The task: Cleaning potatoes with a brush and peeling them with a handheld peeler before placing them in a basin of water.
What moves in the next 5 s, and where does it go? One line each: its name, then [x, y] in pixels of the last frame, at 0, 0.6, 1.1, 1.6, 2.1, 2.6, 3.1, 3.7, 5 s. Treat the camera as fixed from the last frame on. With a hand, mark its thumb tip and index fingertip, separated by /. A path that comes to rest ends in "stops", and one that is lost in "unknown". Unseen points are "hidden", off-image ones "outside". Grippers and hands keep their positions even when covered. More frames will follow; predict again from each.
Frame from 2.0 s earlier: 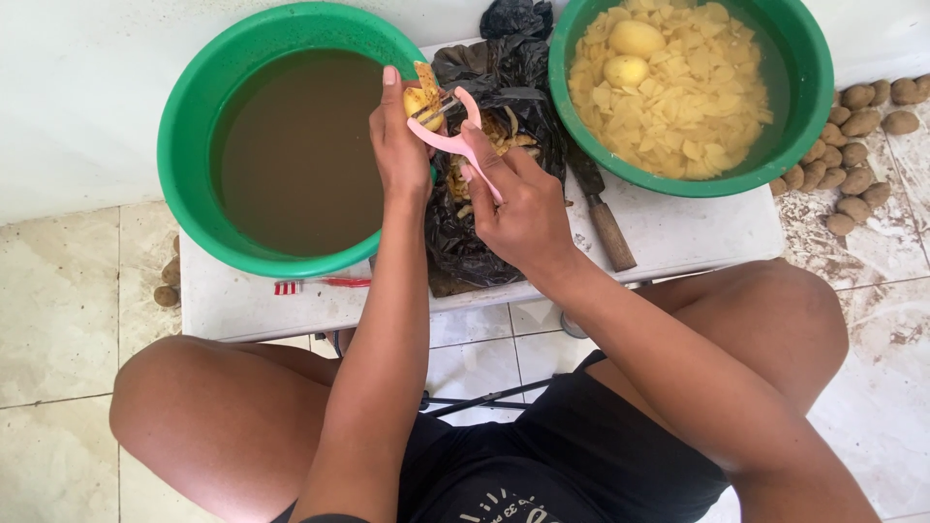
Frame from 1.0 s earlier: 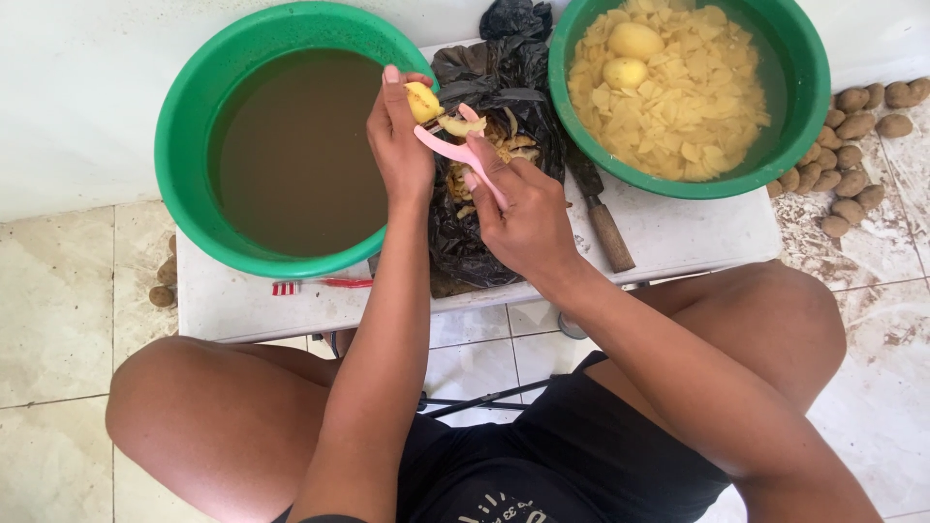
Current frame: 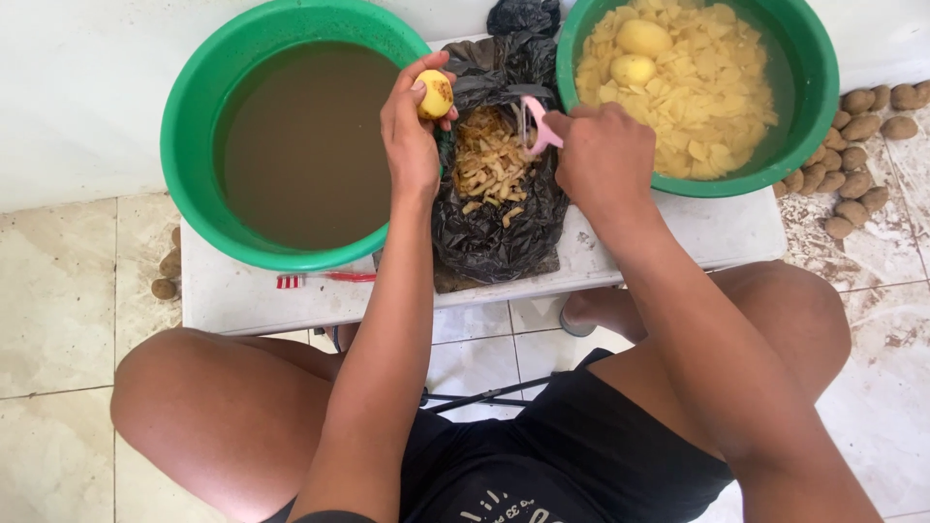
small yellow potato: [433, 94] [437, 105] [449, 103] [439, 110] [435, 108] [432, 106] [424, 108] stops
pink Y-shaped peeler: [545, 135] [512, 100] [488, 109] [476, 123] [469, 130] [470, 128] [458, 139] [454, 146] [473, 144]
left hand: [418, 90]/[448, 63] [410, 81]/[460, 74] [424, 77]/[468, 68] [400, 77]/[454, 90] [392, 79]/[447, 90] [401, 73]/[451, 102] [395, 88]/[431, 96] [393, 91]/[423, 100] [397, 88]/[434, 93]
right hand: [588, 146]/[548, 121] [525, 126]/[517, 85] [501, 139]/[492, 93] [485, 156]/[482, 109] [474, 164]/[472, 118] [476, 162]/[474, 116] [464, 173]/[463, 127] [459, 181]/[459, 135] [485, 173]/[476, 130]

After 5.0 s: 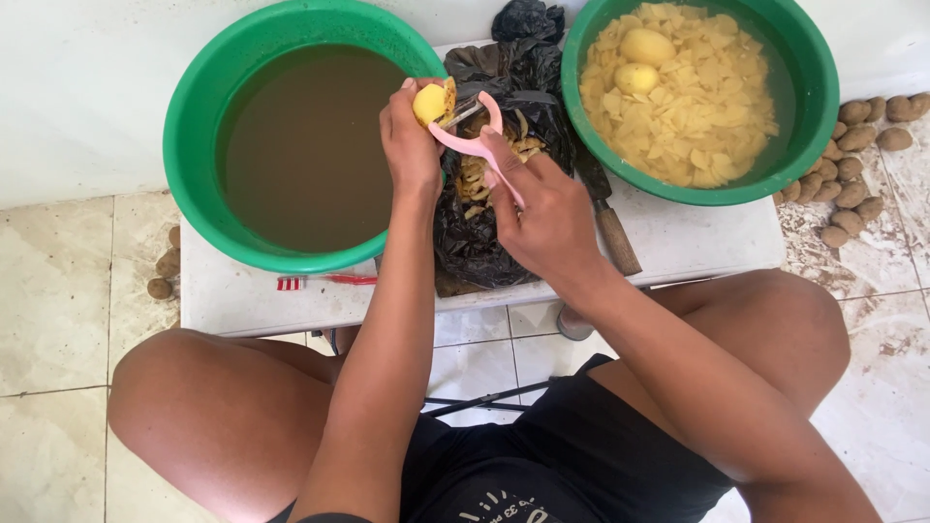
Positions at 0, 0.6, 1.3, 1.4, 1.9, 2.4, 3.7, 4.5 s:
pink Y-shaped peeler: [482, 147] [524, 143] [560, 96] [557, 90] [588, 111] [552, 148] [521, 128] [487, 148]
left hand: [407, 90]/[443, 96] [408, 77]/[453, 89] [417, 79]/[459, 89] [418, 79]/[460, 88] [413, 79]/[455, 90] [410, 81]/[452, 91] [424, 77]/[468, 98] [414, 78]/[461, 98]
right hand: [494, 176]/[486, 133] [544, 166]/[523, 124] [565, 126]/[576, 74] [562, 122]/[572, 70] [585, 151]/[591, 145] [556, 179]/[559, 185] [517, 156]/[528, 95] [488, 169]/[486, 125]

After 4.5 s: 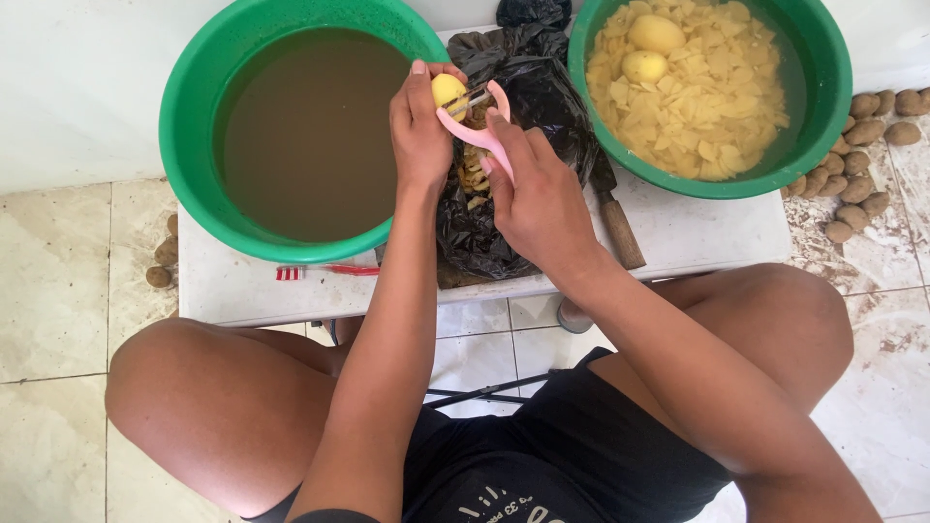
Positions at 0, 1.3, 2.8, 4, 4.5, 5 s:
small yellow potato: [449, 97] [456, 100] [474, 106] [464, 97] [459, 97] [460, 104]
pink Y-shaped peeler: [490, 138] [500, 138] [567, 129] [562, 104] [540, 100] [502, 117]
left hand: [415, 65]/[463, 86] [423, 68]/[470, 89] [508, 96]/[489, 102] [443, 86]/[488, 67] [422, 57]/[485, 78] [437, 62]/[481, 96]
right hand: [490, 160]/[489, 115] [502, 159]/[503, 113] [575, 151]/[579, 103] [561, 130]/[579, 80] [539, 123]/[554, 80] [504, 142]/[511, 104]

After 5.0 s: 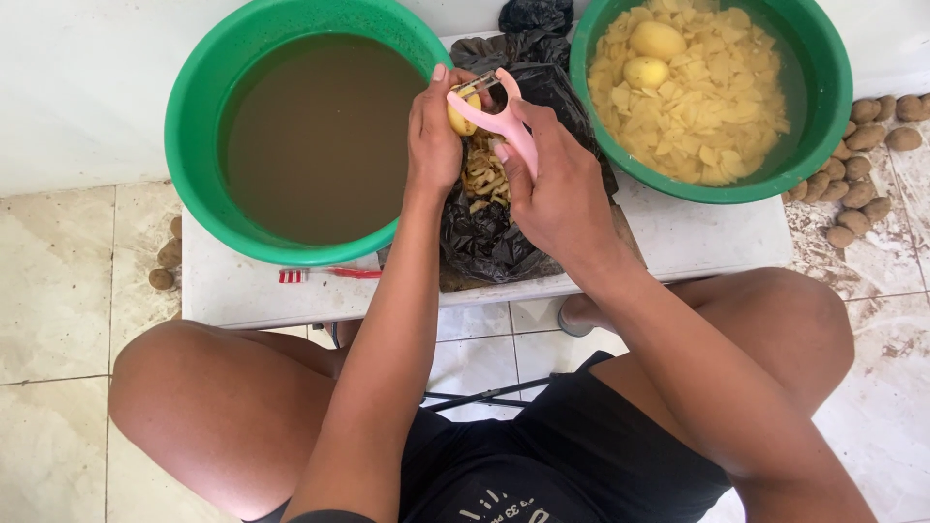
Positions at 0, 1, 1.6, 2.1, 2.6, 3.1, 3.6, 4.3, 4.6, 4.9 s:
small yellow potato: [464, 109] [460, 101] [459, 107] [448, 102] [438, 99] [458, 92] [444, 78] [469, 73] [466, 69] [457, 77]
pink Y-shaped peeler: [506, 122] [501, 130] [496, 136] [495, 149] [550, 148] [515, 115] [501, 143] [552, 117] [541, 129] [556, 113]
left hand: [441, 68]/[485, 101] [429, 62]/[476, 89] [435, 74]/[472, 104] [426, 67]/[466, 101] [417, 79]/[445, 86] [431, 76]/[445, 62] [412, 59]/[458, 70] [489, 86]/[468, 48] [483, 90]/[453, 41] [448, 85]/[467, 40]
right hand: [508, 147]/[514, 110] [505, 154]/[508, 116] [501, 160]/[502, 123] [501, 173]/[503, 136] [559, 172]/[543, 105] [522, 138]/[522, 93] [506, 167]/[501, 126] [563, 145]/[562, 77] [550, 152]/[551, 104] [563, 137]/[568, 87]

